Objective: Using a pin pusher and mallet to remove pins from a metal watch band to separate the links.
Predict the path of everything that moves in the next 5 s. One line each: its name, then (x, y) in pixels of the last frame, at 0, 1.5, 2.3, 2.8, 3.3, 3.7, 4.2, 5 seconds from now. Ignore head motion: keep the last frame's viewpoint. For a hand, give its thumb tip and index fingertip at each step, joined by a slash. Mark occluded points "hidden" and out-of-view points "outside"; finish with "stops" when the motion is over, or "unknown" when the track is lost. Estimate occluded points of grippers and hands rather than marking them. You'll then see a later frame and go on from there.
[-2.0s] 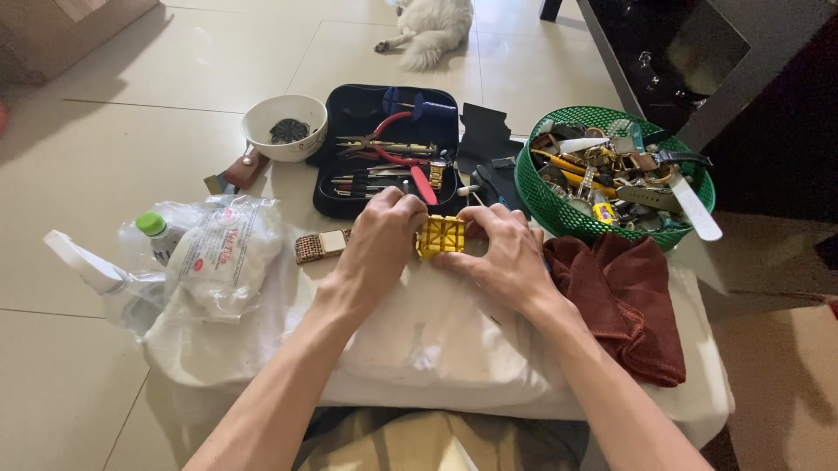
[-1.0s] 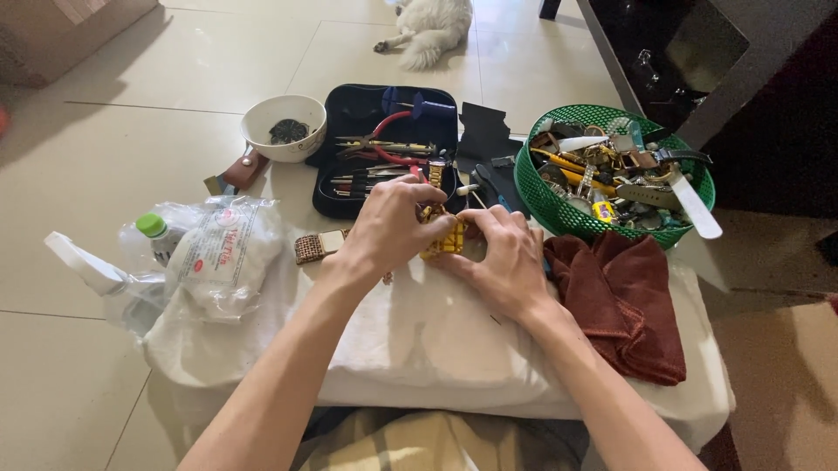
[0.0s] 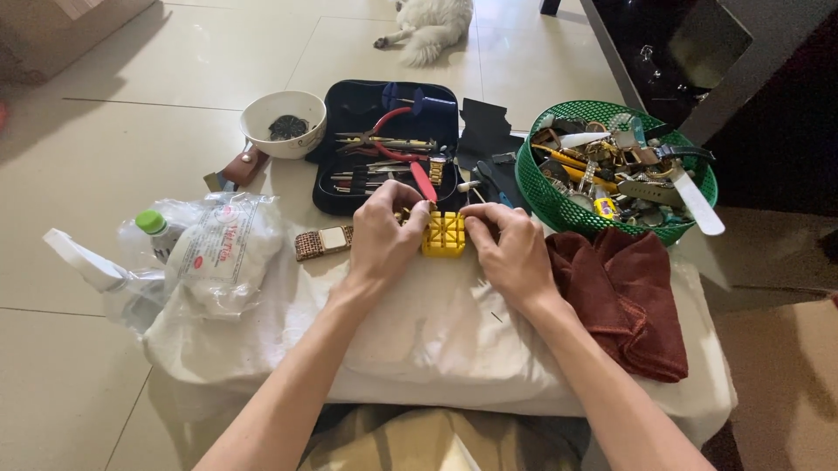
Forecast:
yellow plastic watch band holder block: (444, 233) (412, 204) (412, 201) (397, 190) (400, 197) (401, 200) (398, 198) (355, 166)
gold metal-band watch with round face: (405, 216) (397, 212) (398, 212) (381, 206) (383, 211) (386, 213) (383, 212) (341, 191)
thin metal pin pusher: hidden (375, 174) (380, 163) (354, 161) (360, 163) (362, 166) (360, 165) (303, 155)
small gold band link: hidden hidden (412, 280) (409, 280) (409, 280) (409, 280) (409, 280) (377, 262)
left hand: (426, 208)/(421, 205) (443, 230)/(407, 176) (435, 229)/(409, 173) (425, 218)/(387, 165) (425, 222)/(393, 168) (423, 225)/(394, 172) (421, 221)/(390, 168) (385, 189)/(342, 151)
right hand: (470, 224)/(460, 216) (469, 237)/(466, 229) (416, 271)/(406, 264) (445, 229)/(447, 223) (444, 224)/(449, 223) (477, 277)/(482, 282) (464, 291)/(463, 290) (383, 271)/(374, 255)

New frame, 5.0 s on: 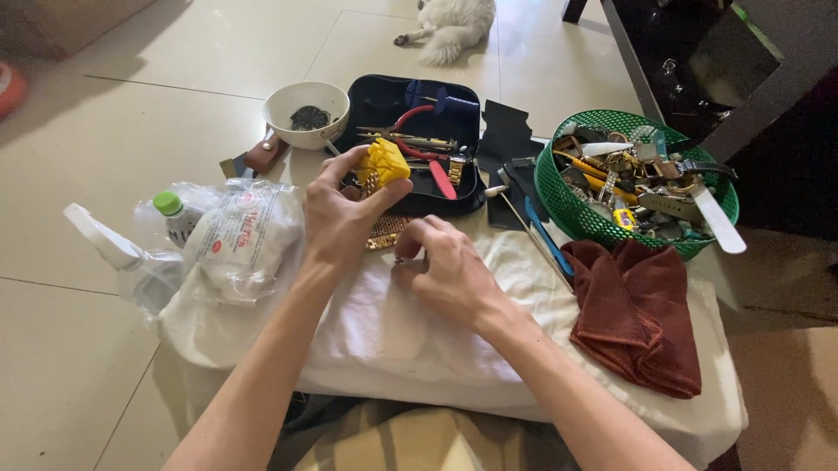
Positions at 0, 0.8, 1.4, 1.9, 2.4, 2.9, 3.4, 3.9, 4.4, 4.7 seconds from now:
yellow plastic watch band holder block: (384, 164) (453, 182) (475, 223) (464, 232) (466, 239) (468, 244) stops
gold metal-band watch with round face: (368, 187) (424, 198) (426, 206) (427, 212) (455, 213) (456, 217) (442, 219) (446, 213) stops
thin metal pin pusher: (333, 149) hidden hidden hidden hidden hidden hidden hidden hidden (356, 146)
small gold band link: (399, 260) (433, 282) stops
left hand: (412, 188)/(370, 147) (478, 218)/(455, 156) (444, 224)/(463, 180) (447, 214)/(468, 160) (453, 219)/(479, 171) (460, 223)/(485, 171) (444, 232)/(461, 174) (428, 210)/(449, 164) (424, 203)/(412, 140) (414, 194)/(386, 140)
right hand: (404, 270)/(396, 253) (481, 216)/(469, 193) (491, 226)/(490, 209) (482, 236)/(477, 226) (463, 263)/(472, 214) (477, 231)/(471, 206) (489, 219)/(490, 213) (482, 227)/(488, 212) (503, 228)/(506, 213) (502, 237)/(503, 224)

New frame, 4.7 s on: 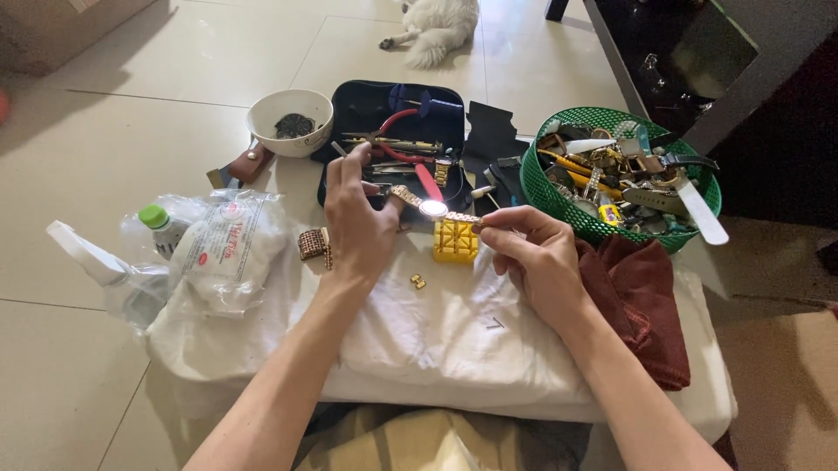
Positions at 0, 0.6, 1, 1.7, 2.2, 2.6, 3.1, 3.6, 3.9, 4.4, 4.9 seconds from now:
gold metal-band watch with round face: (433, 208) (439, 229) (438, 223) (456, 223) (453, 230) (451, 229) (451, 227) (454, 218) (442, 213) (430, 222) (435, 216)
thin metal pin pusher: (339, 149) hidden hidden hidden (365, 165) (367, 168) (375, 164) (401, 159) (417, 156) (417, 166) hidden
left hand: (399, 194)/(368, 141) (405, 232)/(408, 164) (420, 240)/(432, 166) (420, 239)/(424, 173) (400, 194)/(389, 156) (399, 198)/(392, 162) (397, 223)/(404, 162) (448, 245)/(460, 179) (441, 232)/(445, 170) (418, 243)/(441, 178) (431, 232)/(451, 192)
right hand: (486, 234)/(487, 221) (489, 246)/(487, 229) (487, 249)/(485, 229) (507, 232)/(509, 221) (504, 240)/(504, 229) (501, 241)/(502, 229) (501, 241)/(501, 227) (498, 230)/(499, 212) (491, 225)/(490, 204) (481, 226)/(472, 209) (485, 224)/(477, 210)

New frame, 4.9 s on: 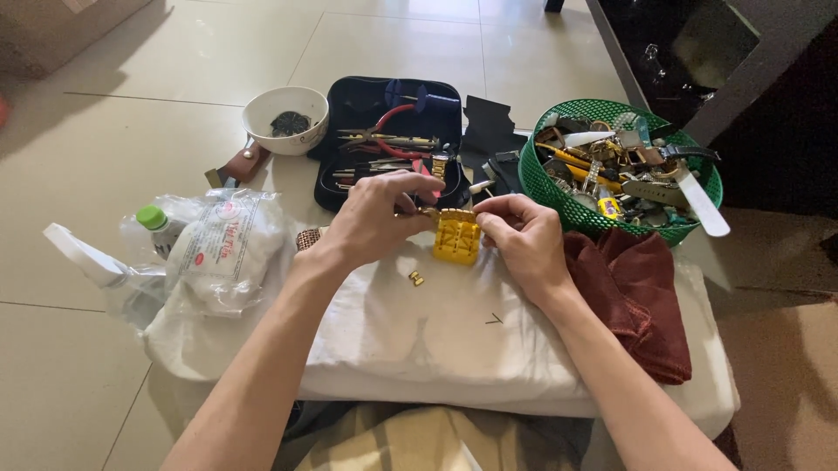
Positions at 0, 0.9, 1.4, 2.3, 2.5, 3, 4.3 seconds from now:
left hand: (426, 228)/(445, 188) (423, 217)/(440, 191) (422, 215)/(442, 191) (422, 213)/(446, 197) (421, 210)/(445, 194) (421, 211)/(442, 194) (430, 197)/(446, 173)
right hand: (480, 220)/(472, 206) (471, 214)/(468, 203) (474, 215)/(468, 204) (474, 226)/(469, 211) (477, 226)/(470, 212) (472, 225)/(464, 211) (475, 203)/(475, 192)

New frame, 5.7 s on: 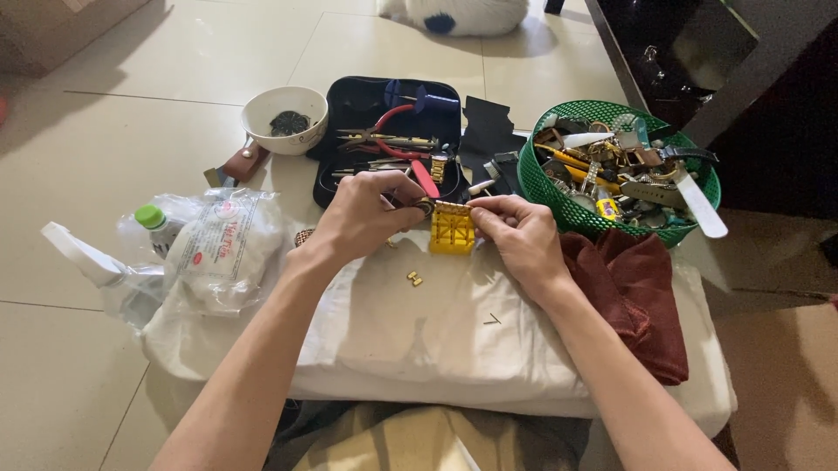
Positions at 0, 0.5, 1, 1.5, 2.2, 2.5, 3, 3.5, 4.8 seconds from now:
thin metal pin pusher: hidden hidden hidden hidden (396, 181) (399, 176) (405, 169) (408, 169) (417, 177)
left hand: (419, 219)/(425, 197) (413, 222)/(418, 201) (412, 219)/(415, 199) (415, 220)/(416, 202) (412, 222)/(413, 206) (411, 215)/(414, 195) (437, 222)/(427, 197) (417, 227)/(423, 195) (424, 221)/(433, 205)

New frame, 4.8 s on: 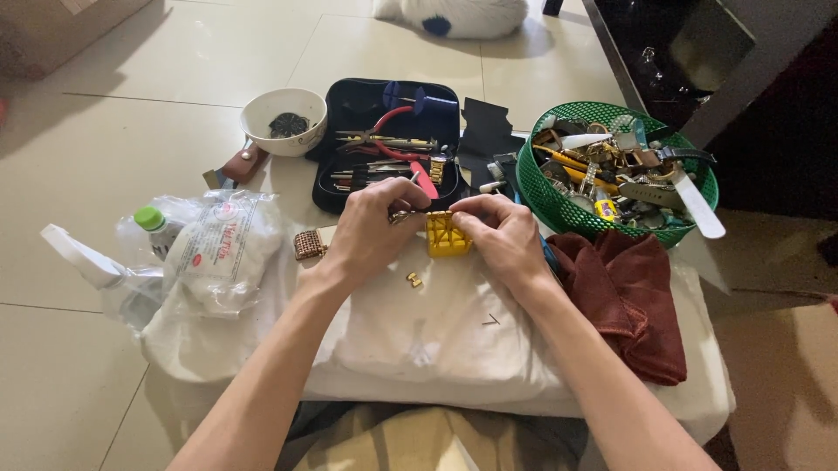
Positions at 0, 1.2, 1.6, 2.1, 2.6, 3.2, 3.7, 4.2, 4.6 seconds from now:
thin metal pin pusher: (414, 179) (424, 182) (428, 186) (425, 182) (444, 183) (458, 180) (459, 183) (460, 181) (460, 173)
left hand: (421, 222)/(431, 207) (420, 213)/(430, 214) (422, 214)/(432, 217) (422, 215)/(437, 210) (438, 219)/(452, 208) (440, 224)/(458, 213) (435, 221)/(441, 209) (439, 222)/(443, 211) (449, 221)/(459, 195)
right hand: (454, 221)/(449, 209) (453, 215)/(454, 210) (453, 216)/(455, 210) (465, 219)/(460, 213) (460, 201)/(455, 201) (469, 183)/(470, 178) (463, 193)/(465, 183) (462, 192)/(463, 184) (452, 198)/(455, 179)

